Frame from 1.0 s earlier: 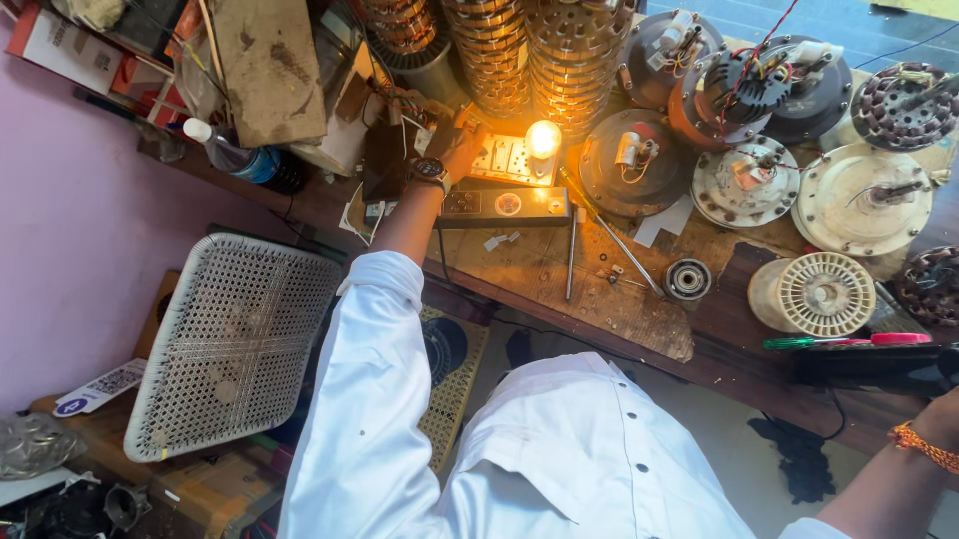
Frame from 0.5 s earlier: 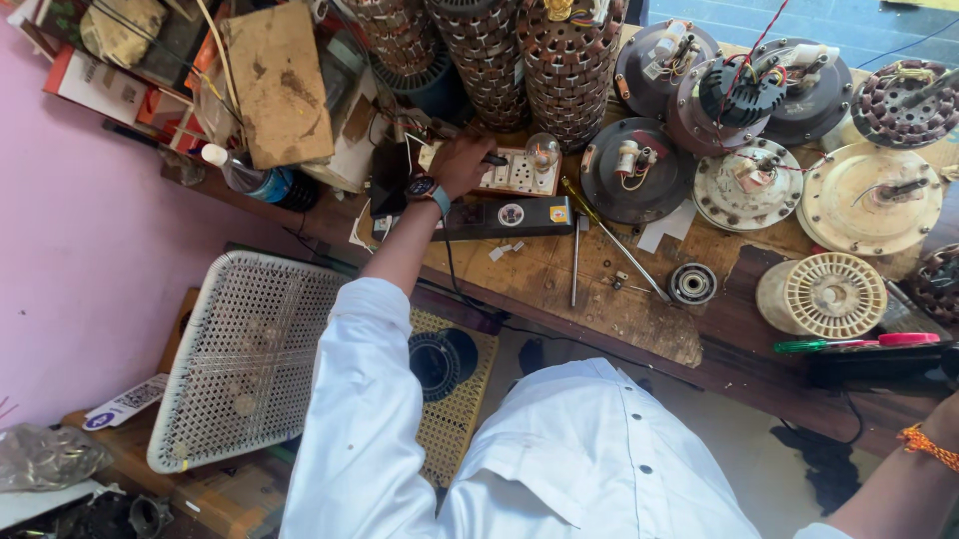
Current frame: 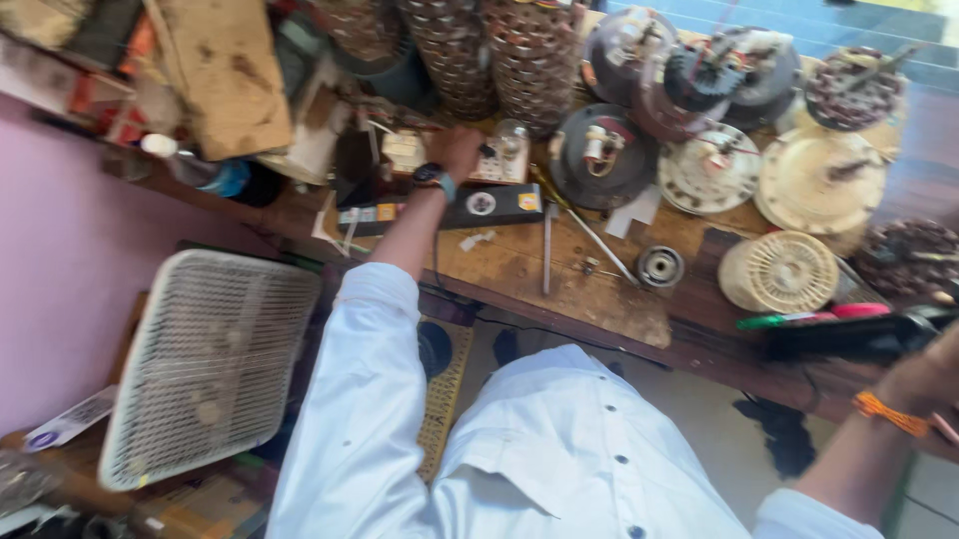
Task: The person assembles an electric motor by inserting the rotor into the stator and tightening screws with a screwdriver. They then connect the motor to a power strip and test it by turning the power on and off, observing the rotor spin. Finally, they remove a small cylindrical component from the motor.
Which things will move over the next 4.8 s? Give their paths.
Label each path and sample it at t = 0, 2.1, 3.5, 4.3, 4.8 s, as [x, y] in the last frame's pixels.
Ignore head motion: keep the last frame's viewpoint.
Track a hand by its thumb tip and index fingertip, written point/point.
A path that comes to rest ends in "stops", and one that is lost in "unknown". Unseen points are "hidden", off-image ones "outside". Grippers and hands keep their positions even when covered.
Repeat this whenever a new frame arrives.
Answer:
brass-coloured fan motor on black stand: hidden [861, 338] outside outside outside

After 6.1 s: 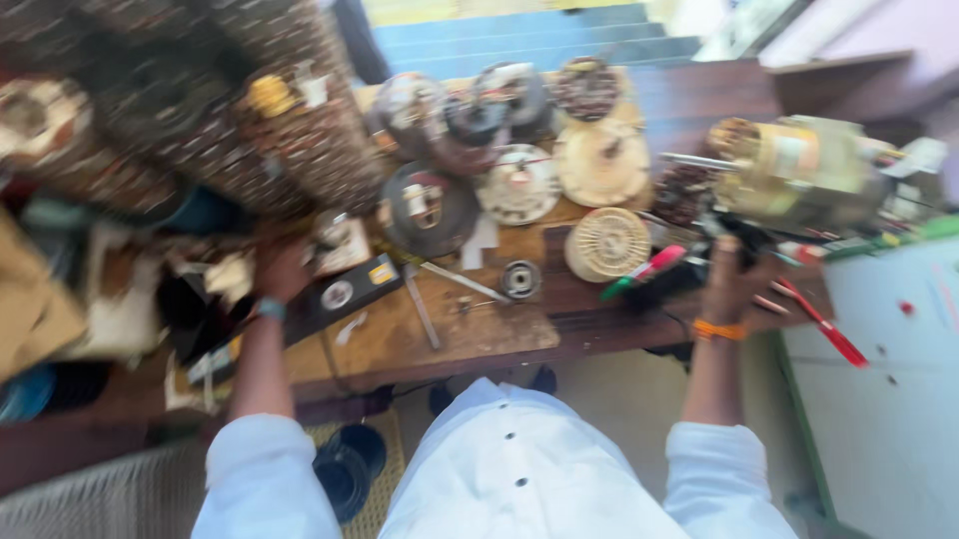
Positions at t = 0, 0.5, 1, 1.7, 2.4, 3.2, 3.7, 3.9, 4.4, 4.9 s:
brass-coloured fan motor on black stand: [779, 187] [775, 194] [772, 199] stops
right hand: [732, 222]/[751, 214] [722, 236]/[727, 239] [718, 241]/[723, 243] [716, 249]/[721, 242] [716, 249]/[719, 243] [717, 245]/[722, 246] [716, 248]/[719, 244] [719, 250]/[726, 240] [722, 250]/[728, 241] [719, 252]/[723, 251]

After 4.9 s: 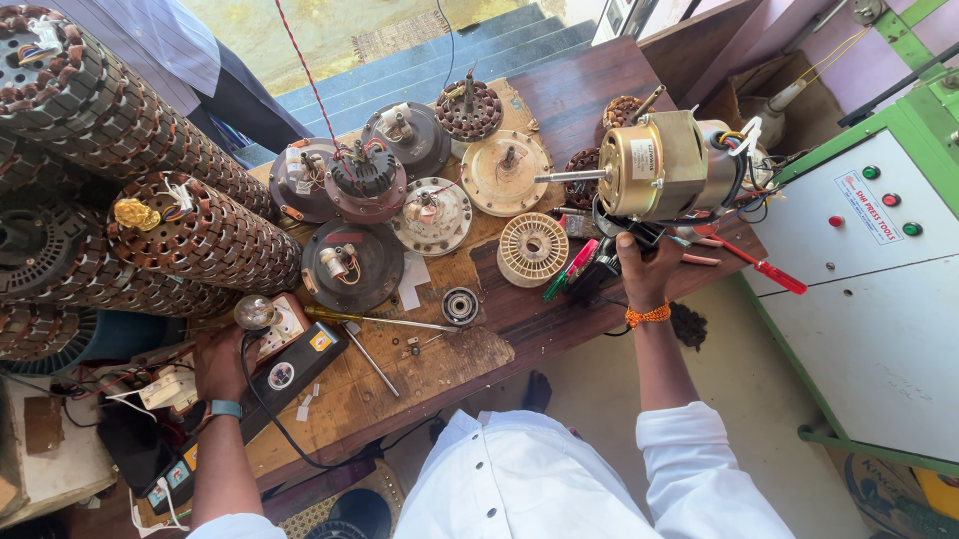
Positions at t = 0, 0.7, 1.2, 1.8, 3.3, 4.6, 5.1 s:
brass-coloured fan motor on black stand: [655, 181] [664, 182] [689, 189] [718, 197] [732, 195] [741, 200] [743, 199]
left hand: [269, 331]/[255, 306] [270, 327]/[257, 305] [241, 338]/[240, 317] [470, 353]/[466, 344] [647, 294]/[603, 261] [641, 298]/[586, 269] [645, 293]/[590, 268]

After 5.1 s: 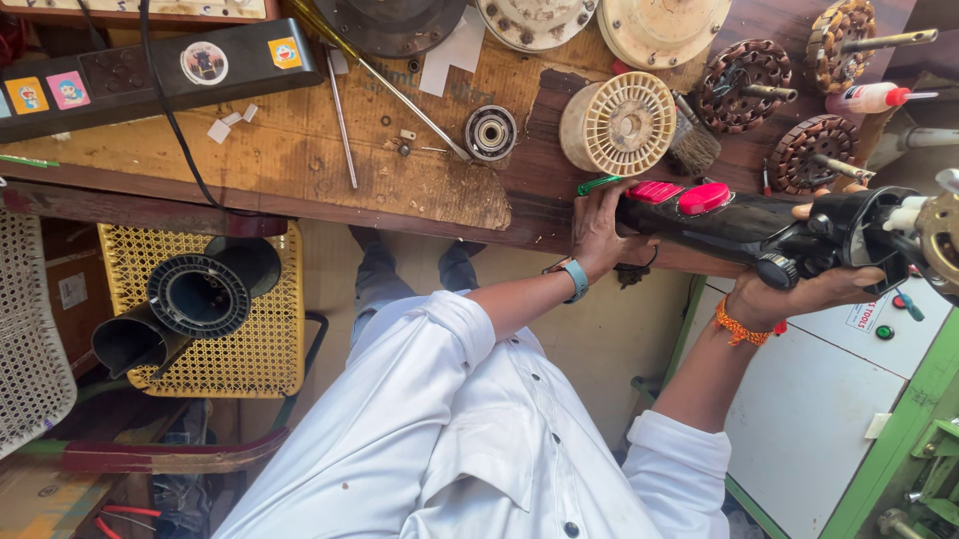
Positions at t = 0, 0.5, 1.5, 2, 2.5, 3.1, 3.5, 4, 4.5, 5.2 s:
brass-coloured fan motor on black stand: [866, 237] [861, 227] [723, 217] [714, 219] [705, 220] [797, 278] [594, 235] [564, 207] [558, 210] [568, 202]
black power plug with cord: outside outside outside outside [205, 115] [320, 297] [342, 312] [363, 326] stops
white cylindrical capacitor: hidden hidden hidden hidden hidden hidden [651, 203] [637, 206] [623, 211] [637, 201]
left hand: [659, 241]/[631, 176] [654, 238]/[632, 178] outside outside [179, 137]/[154, 83] [318, 299]/[333, 283] [329, 316]/[332, 310] [474, 243]/[473, 233] [496, 235]/[486, 230] [487, 231]/[509, 257]
right hand: [880, 281]/[897, 227] [849, 271]/[906, 239] [755, 184]/[837, 177] unknown

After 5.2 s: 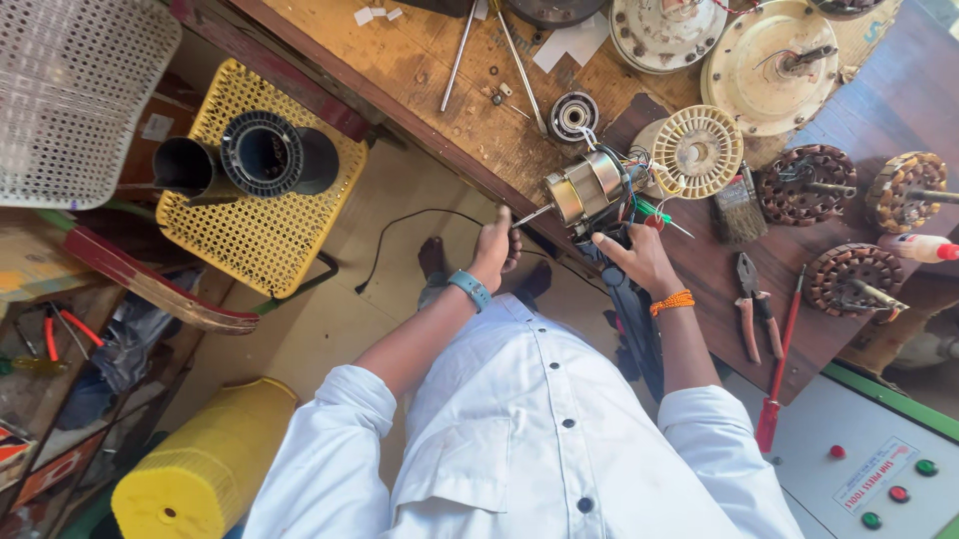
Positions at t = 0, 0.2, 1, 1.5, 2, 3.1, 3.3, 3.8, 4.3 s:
brass-coloured fan motor on black stand: [592, 201] [591, 198] [587, 198] [585, 197] [584, 197] [582, 198] [580, 197] [582, 201] [570, 200]
left hand: [511, 200]/[519, 232] [529, 214]/[522, 223] [534, 208]/[530, 218] [532, 201]/[522, 217] [523, 191]/[518, 218] [526, 187]/[530, 218] [517, 186]/[515, 220] [520, 201]/[512, 201] [518, 202]/[522, 216]
right hand: [587, 232]/[603, 234] [584, 230]/[601, 237] [576, 229]/[593, 237] [574, 228]/[597, 242] [574, 228]/[594, 238] [574, 231]/[592, 230] [573, 230]/[594, 232] [574, 241]/[594, 229] [571, 250]/[598, 224]

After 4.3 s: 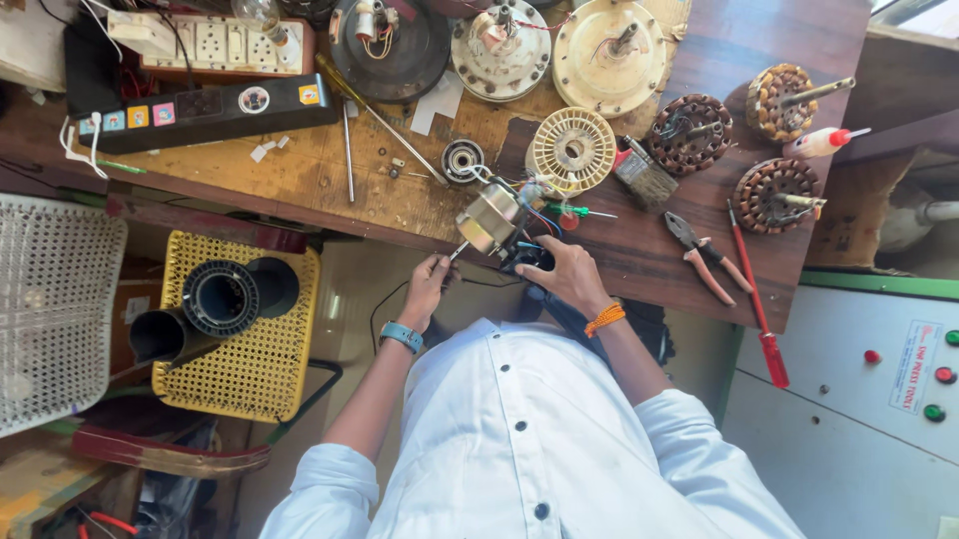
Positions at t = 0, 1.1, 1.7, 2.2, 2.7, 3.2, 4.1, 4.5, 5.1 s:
brass-coloured fan motor on black stand: [498, 226] [514, 213] [506, 214] [516, 206] [541, 227] [515, 202] stops
white cylindrical capacitor: [568, 220] [569, 210] [586, 218] [597, 222] [574, 222] [535, 224] [547, 206] [553, 196] [561, 192]
left hand: [454, 246]/[464, 257] [472, 244]/[475, 254] [461, 245]/[464, 247] [500, 235]/[498, 228] [539, 216]/[543, 174] [508, 193]/[504, 188] [473, 170]/[485, 168] [465, 161]/[471, 168] [465, 173]/[463, 173]
right hand: [516, 268]/[532, 236] [563, 195]/[556, 190] [611, 158]/[601, 163] [608, 222]/[598, 183] [575, 241]/[577, 211] [557, 243]/[538, 228] [568, 198]/[550, 204] [573, 187]/[556, 194] [565, 207]/[576, 190]

